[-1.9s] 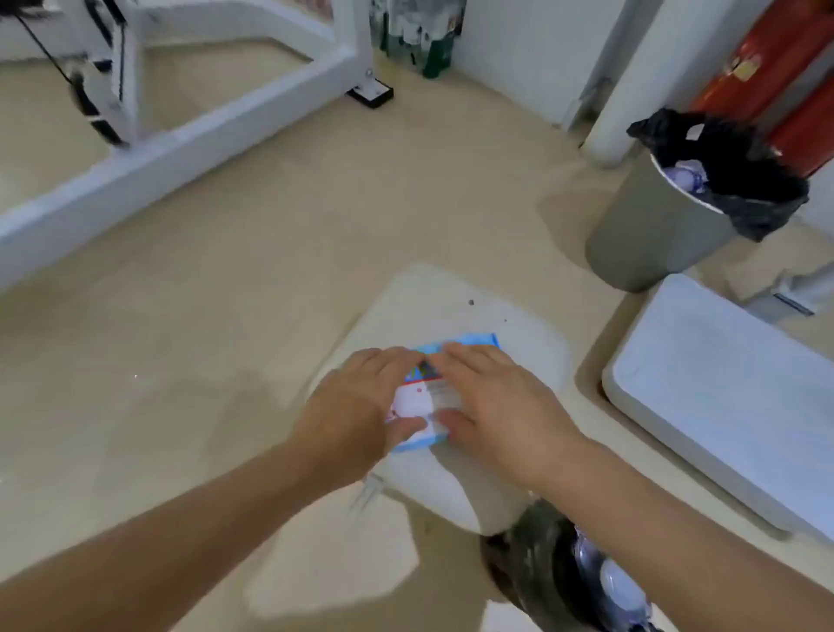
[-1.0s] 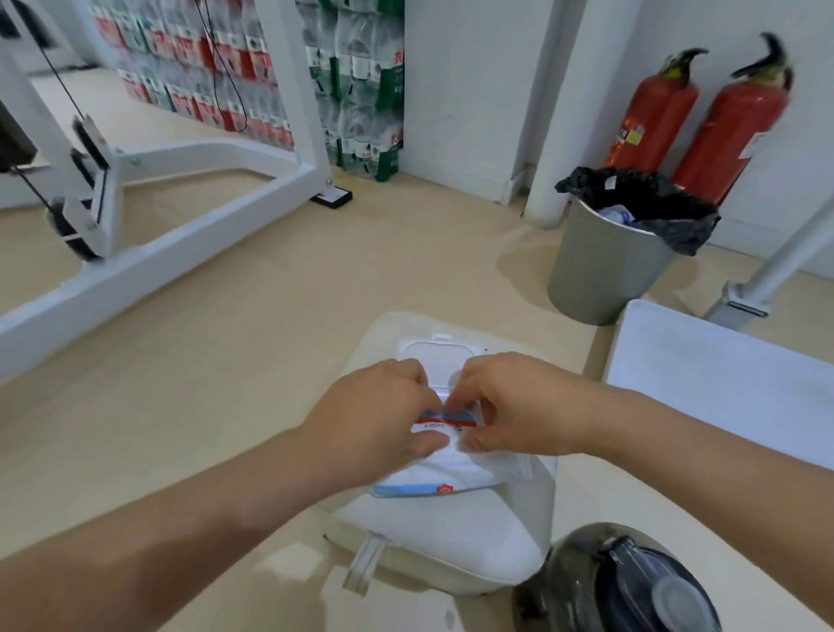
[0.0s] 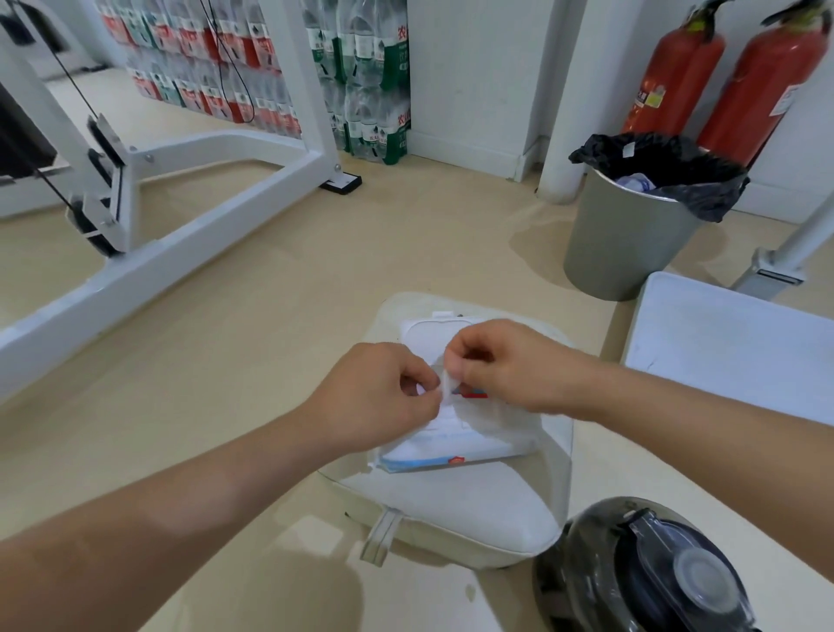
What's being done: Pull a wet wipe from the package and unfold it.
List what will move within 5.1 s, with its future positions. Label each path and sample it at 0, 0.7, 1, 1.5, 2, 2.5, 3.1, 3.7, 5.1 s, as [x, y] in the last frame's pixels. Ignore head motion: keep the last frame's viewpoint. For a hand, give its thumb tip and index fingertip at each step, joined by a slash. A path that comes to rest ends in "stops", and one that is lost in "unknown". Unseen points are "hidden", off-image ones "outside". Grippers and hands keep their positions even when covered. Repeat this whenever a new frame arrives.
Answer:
white wet wipe: [448, 386] [461, 364] [473, 359] [449, 362] [468, 376] [479, 351] [443, 338] [443, 319] [470, 354]
left hand: [437, 392]/[440, 400] [445, 393]/[433, 399] [440, 377]/[420, 396] [440, 361]/[421, 390] [470, 377]/[451, 385] [474, 329]/[458, 303] [454, 321]/[449, 335] [444, 296]/[439, 277] [442, 268]/[441, 282]
right hand: [445, 365]/[448, 383] [472, 325]/[474, 335] [479, 309]/[485, 320] [457, 369]/[452, 353] [464, 357]/[467, 362] [487, 355]/[470, 322] [468, 348]/[469, 267] [463, 296]/[464, 312] [470, 326]/[450, 343]

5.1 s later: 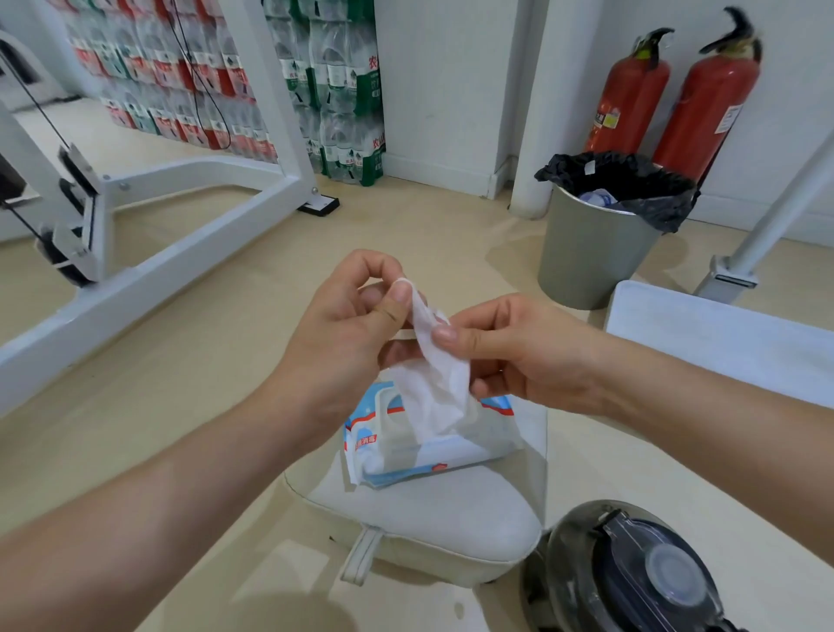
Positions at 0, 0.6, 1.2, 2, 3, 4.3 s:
white wet wipe: [437, 367] [461, 371] [453, 359] [438, 335] [509, 386] [418, 403]
left hand: [407, 287]/[405, 300] [416, 295]/[410, 297] [452, 356]/[453, 292] [401, 315]/[411, 309] [440, 367]/[470, 315] [396, 375]/[425, 364]
right hand: [435, 341]/[418, 358] [452, 353]/[435, 343] [454, 317]/[445, 329] [478, 351]/[463, 298] [506, 385]/[501, 394] [410, 394]/[429, 403]

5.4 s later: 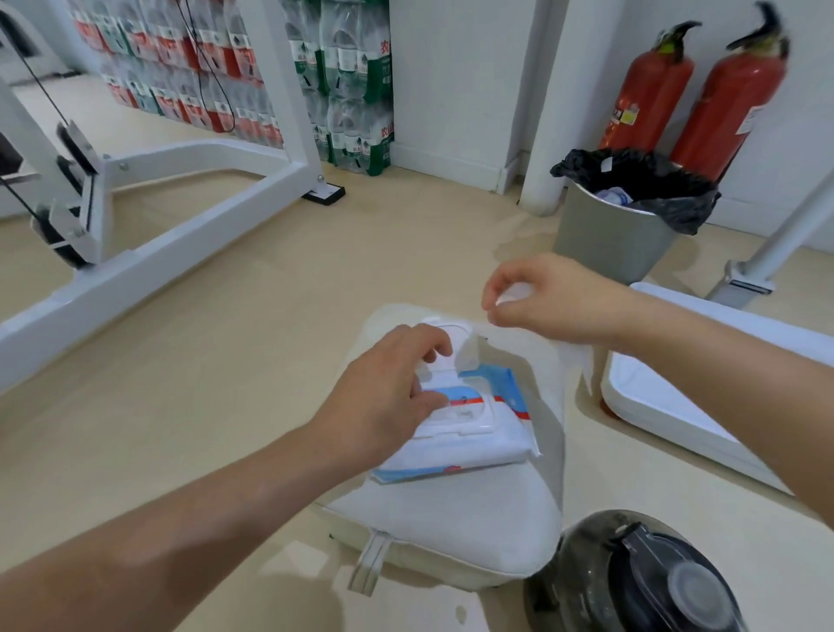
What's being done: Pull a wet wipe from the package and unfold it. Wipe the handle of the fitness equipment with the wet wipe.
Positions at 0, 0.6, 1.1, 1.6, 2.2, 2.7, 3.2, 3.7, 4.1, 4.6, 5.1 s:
white wet wipe: [519, 295] [493, 303] [462, 314] hidden hidden hidden hidden hidden hidden hidden hidden
blue and white wet wipe package: [453, 422] [447, 428] [478, 423] stops
left hand: [443, 392]/[450, 363] [441, 433]/[435, 431] [463, 279]/[437, 273] unknown
right hand: [486, 317]/[473, 306] [492, 410]/[486, 431] [473, 282]/[424, 218] unknown

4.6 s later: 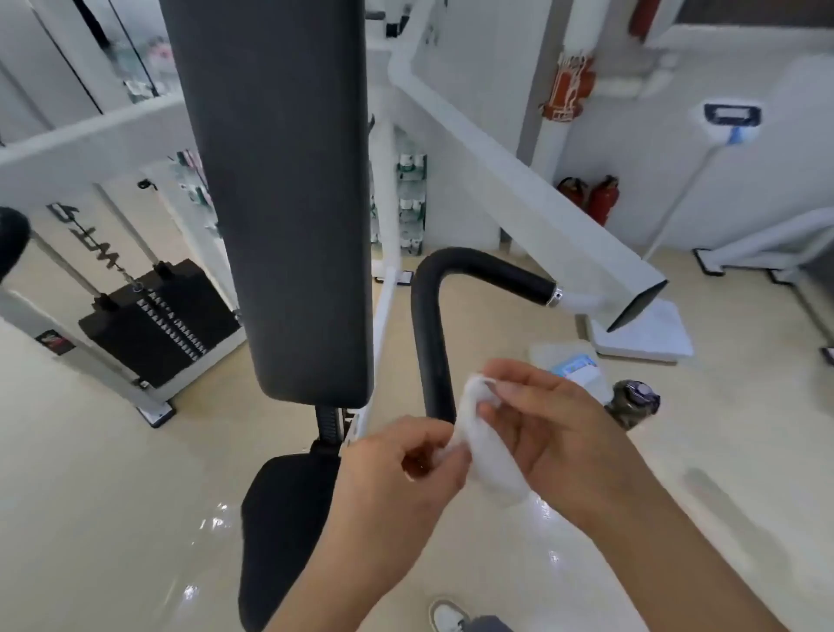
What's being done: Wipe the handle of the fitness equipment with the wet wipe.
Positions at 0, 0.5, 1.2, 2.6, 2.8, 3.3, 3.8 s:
white wet wipe: [483, 443] [438, 519] [421, 401] [447, 412] [433, 389] [418, 343] [431, 330]
left hand: [472, 447]/[468, 461] [437, 499]/[452, 489] [403, 445]/[415, 431] [431, 399]/[431, 395] [393, 385]/[397, 384] [429, 355]/[434, 337] [420, 335]/[432, 334]
right hand: [495, 395]/[485, 375] [442, 477]/[432, 467] [429, 410]/[420, 407] [462, 408]/[451, 387] [475, 386]/[471, 373] [435, 344]/[432, 356] [435, 337]/[429, 303]

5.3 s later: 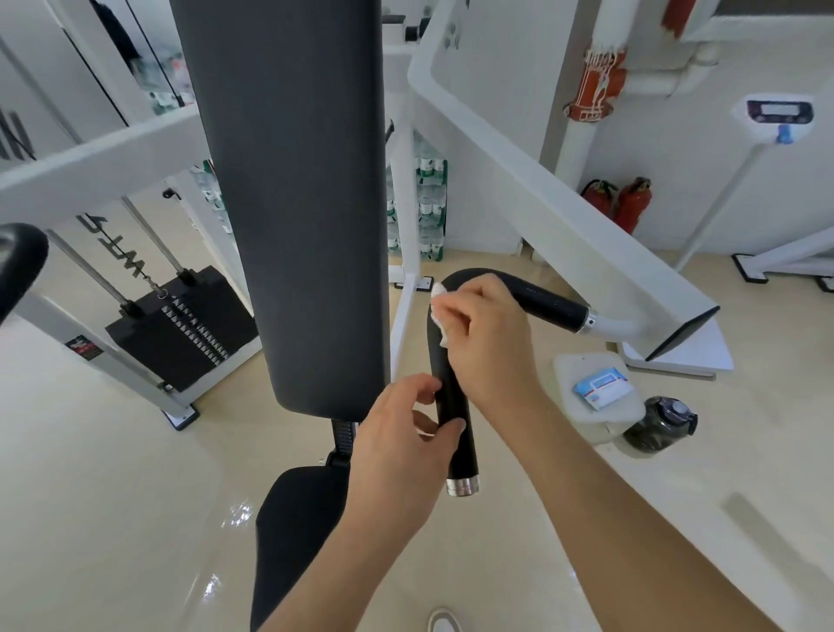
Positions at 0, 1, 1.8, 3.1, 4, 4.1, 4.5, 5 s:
white wet wipe: [439, 310] [443, 373] [453, 344] [452, 293] [486, 303] [477, 312] [521, 316] [553, 316]
left hand: [461, 416]/[450, 386] [427, 366]/[426, 365] [434, 350]/[445, 335] [454, 330]/[462, 256] [455, 325]/[467, 275] [455, 331]/[474, 273] [497, 314]/[522, 259] [531, 313]/[567, 261]
right hand: [443, 303]/[440, 317] [453, 375]/[454, 369] [468, 367]/[448, 352] [469, 324]/[462, 289] [513, 311]/[504, 290] [491, 302]/[475, 279] [542, 319]/[525, 295] [582, 326]/[563, 305]

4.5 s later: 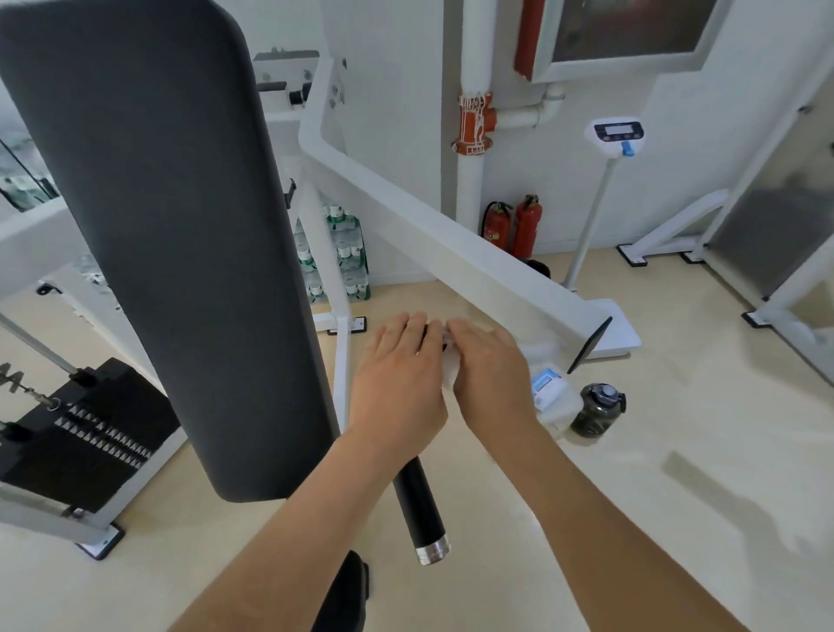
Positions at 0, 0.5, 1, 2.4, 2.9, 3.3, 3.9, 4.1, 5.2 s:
white wet wipe: [451, 362] [479, 356] [492, 363] [507, 371] [487, 388] [461, 411] outside outside outside
left hand: [428, 367]/[440, 310] [459, 360]/[479, 305] [463, 363]/[479, 333] [490, 366]/[493, 336] [511, 370]/[531, 343] [448, 364]/[472, 347] outside outside outside
right hand: [470, 360]/[450, 340] [506, 360]/[486, 344] [518, 372]/[505, 345] [527, 396]/[522, 355] [531, 381]/[524, 348] [485, 391]/[457, 384] outside outside outside

